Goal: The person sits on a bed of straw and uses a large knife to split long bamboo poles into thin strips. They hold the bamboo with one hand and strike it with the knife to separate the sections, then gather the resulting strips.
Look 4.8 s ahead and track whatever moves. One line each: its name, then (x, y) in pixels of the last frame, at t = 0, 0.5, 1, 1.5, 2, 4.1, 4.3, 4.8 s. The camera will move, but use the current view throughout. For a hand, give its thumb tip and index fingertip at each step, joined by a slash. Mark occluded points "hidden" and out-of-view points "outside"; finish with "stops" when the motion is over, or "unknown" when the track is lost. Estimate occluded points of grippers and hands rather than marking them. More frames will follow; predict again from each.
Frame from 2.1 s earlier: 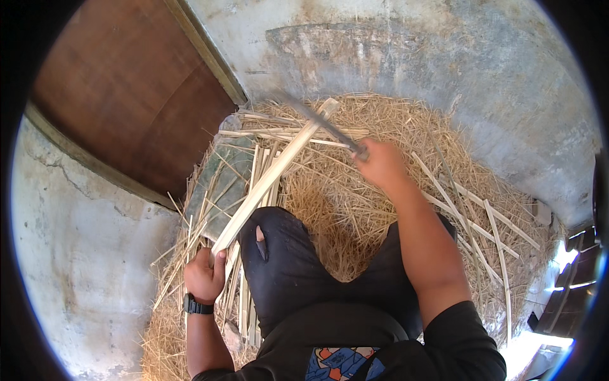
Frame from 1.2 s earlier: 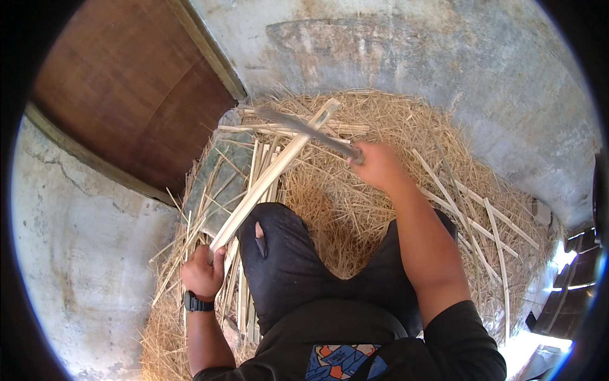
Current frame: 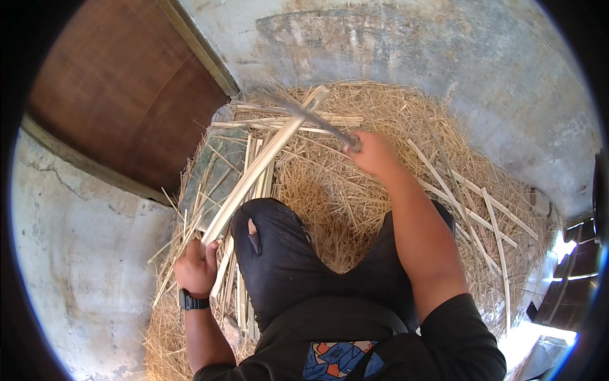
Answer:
large curved knife: (316, 120) (317, 121) (302, 130) (281, 150) (277, 156) (281, 142) (269, 185) (300, 141)
pale shaved bamboo strip: (260, 164) (256, 163) (260, 162) (267, 164) (273, 162) (266, 161) (274, 158) (268, 164)
left hand: (215, 243)/(202, 249) (212, 243)/(200, 249) (214, 241)/(201, 244) (221, 239)/(207, 243) (234, 234)/(221, 244) (249, 239)/(236, 239) (251, 237)/(238, 240) (246, 242)/(233, 245)
right hand: (348, 155)/(348, 148) (344, 155)/(346, 149) (342, 161)/(343, 152) (332, 169)/(333, 163) (322, 177)/(324, 169) (326, 165)/(328, 159) (322, 180)/(325, 171) (338, 166)/(341, 158)

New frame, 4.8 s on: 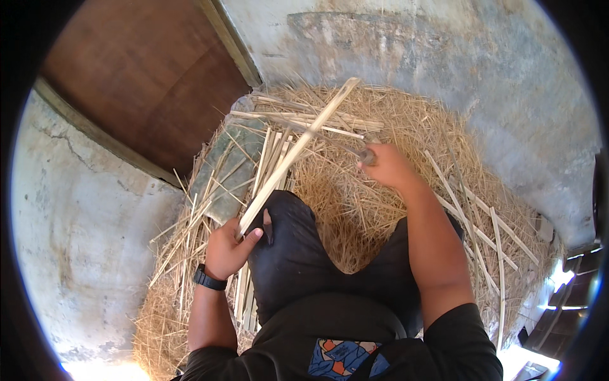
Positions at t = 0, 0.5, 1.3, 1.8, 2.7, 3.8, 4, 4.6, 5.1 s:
large curved knife: (324, 138) (318, 139) (292, 160) (292, 158) (293, 153) (299, 140) (300, 141) (318, 129) (340, 104)
pale shaved bamboo strip: (290, 157) (295, 148) (272, 188) (272, 187) (279, 185) (279, 196) (279, 196) (283, 175) (294, 145)
left hand: (259, 232)/(245, 233) (267, 218)/(249, 220) (267, 226)/(253, 225) (275, 217)/(255, 221) (282, 215)/(260, 218) (282, 226)/(267, 220) (282, 228)/(267, 218) (278, 206)/(254, 204) (282, 166)/(265, 162)
right hand: (358, 168)/(361, 160) (359, 168)/(368, 158) (336, 177)/(341, 166) (339, 179)/(339, 168) (342, 177)/(341, 164) (348, 170)/(351, 157) (348, 172)/(349, 158) (359, 162)/(366, 155) (360, 153)/(369, 148)

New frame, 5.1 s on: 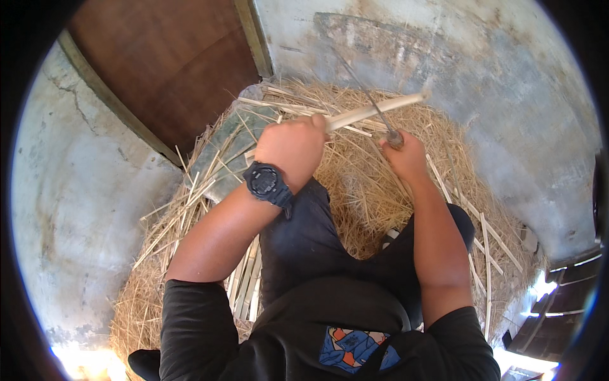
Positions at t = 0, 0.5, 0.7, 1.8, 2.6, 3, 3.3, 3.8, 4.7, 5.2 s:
large curved knife: (369, 97) (398, 84) (390, 100) (361, 116) (375, 110) (375, 108) (311, 159) (315, 146) (379, 119) (428, 109)
pale shaved bamboo strip: (338, 121) (358, 116) (350, 117) (321, 133) (322, 143) (323, 137) (331, 147) (319, 138) (322, 142) (267, 124)
left hand: (324, 138)/(307, 132) (339, 125)/(330, 118) (338, 130)/(317, 123) (292, 187)/(271, 188) (297, 198)/(285, 199) (296, 198)/(285, 196) (296, 203)/(286, 200) (289, 203)/(280, 200) (296, 205)/(287, 201) (249, 203)/(236, 211)
right hand: (382, 142)/(389, 140) (390, 135)/(397, 138) (387, 135)/(394, 135) (384, 150)/(387, 140) (383, 149)/(387, 143) (385, 147)/(389, 142) (366, 163)/(368, 155) (367, 160)/(366, 151) (384, 150)/(384, 146) (413, 140)/(417, 135)

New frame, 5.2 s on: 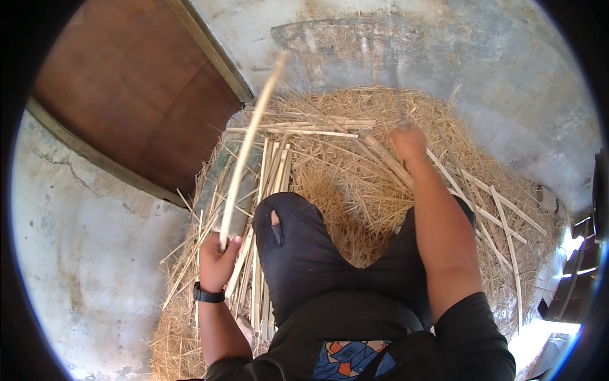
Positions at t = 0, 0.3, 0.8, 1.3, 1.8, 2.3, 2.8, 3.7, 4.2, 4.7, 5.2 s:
large curved knife: (399, 95) (411, 84) (375, 73) (441, 132) (450, 227) (467, 212) (486, 224) (498, 232) (468, 222) (526, 193) hidden
pale shaved bamboo strip: (243, 157) (221, 188) (259, 200) (259, 200) (259, 200) hidden hidden hidden hidden hidden hidden
wide bamboo strip with a node: (513, 253) (513, 253) (513, 253) (513, 253) (513, 253) (513, 253) (513, 253) (491, 263) (493, 265) (526, 221) (550, 95)
left hand: (238, 238)/(231, 247) (225, 251)/(216, 260) (246, 265)/(230, 261) (251, 281)/(254, 284) (246, 295)/(246, 290) (237, 278)/(237, 278) (236, 288)/(232, 285) (240, 277)/(240, 277) (224, 295)/(225, 299) (225, 265)/(227, 268) (233, 195)/(229, 191)
right hand: (391, 132)/(395, 125) (394, 121)/(398, 122) (376, 116)/(388, 111) (443, 168)/(450, 168) (454, 252)/(459, 248) (471, 243)/(476, 238) (488, 246)/(493, 247) (490, 262)/(496, 258) (480, 245)/(481, 243) (526, 221)/(530, 217) (552, 75)/(560, 76)

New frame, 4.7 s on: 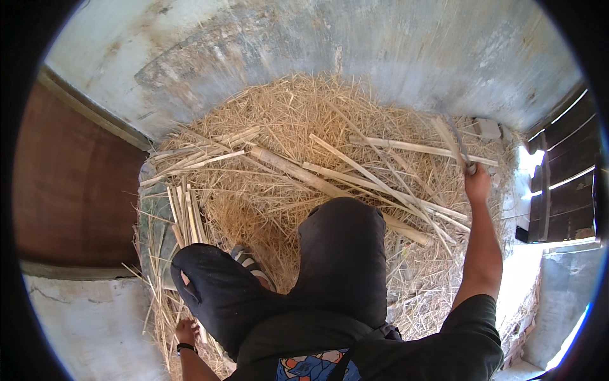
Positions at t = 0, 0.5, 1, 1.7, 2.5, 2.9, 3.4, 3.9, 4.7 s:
large curved knife: (460, 141) hidden hidden (48, 151) (198, 156) (212, 106) (187, 222) (216, 195) (192, 227)
wide bamboo strip with a node: (468, 171) (455, 21) (69, 144) (83, 184) (111, 256) (127, 278) (121, 247) (132, 241) (140, 237)
left hand: (185, 316)/(189, 318) (152, 265)/(148, 261) (96, 201)/(79, 174) (68, 155)/(81, 141) unknown
right hand: (468, 171)/(473, 165) outside unknown

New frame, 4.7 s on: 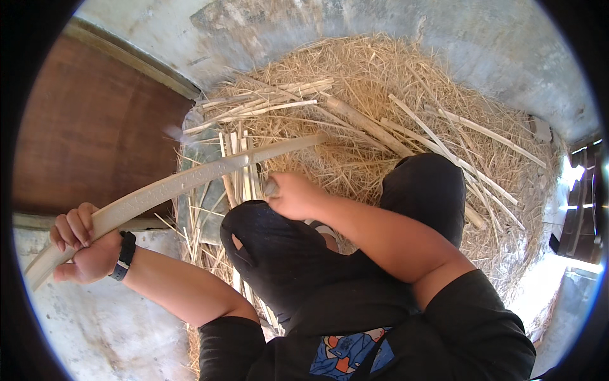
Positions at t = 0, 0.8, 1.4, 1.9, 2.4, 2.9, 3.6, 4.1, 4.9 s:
large curved knife: (259, 171) (248, 160) (292, 142) (280, 136) (276, 139) (270, 127) (263, 129) (223, 157) (250, 151)
wide bamboo strip with a node: (195, 177) (194, 166) (189, 168) (169, 171) (177, 193) (166, 186) (193, 164) (186, 175) (192, 173)
left hand: (54, 280)/(64, 245) (34, 250)/(54, 205) (36, 249)/(56, 203) (38, 249)/(59, 200) unknown
right hand: (279, 193)/(279, 184) (279, 193)/(280, 181) (302, 183)/(308, 176) (294, 181)/(301, 175) (292, 181)/(297, 174) (287, 174)/(293, 169) (281, 177)/(289, 170) (270, 199)/(275, 185) (280, 194)/(283, 181)

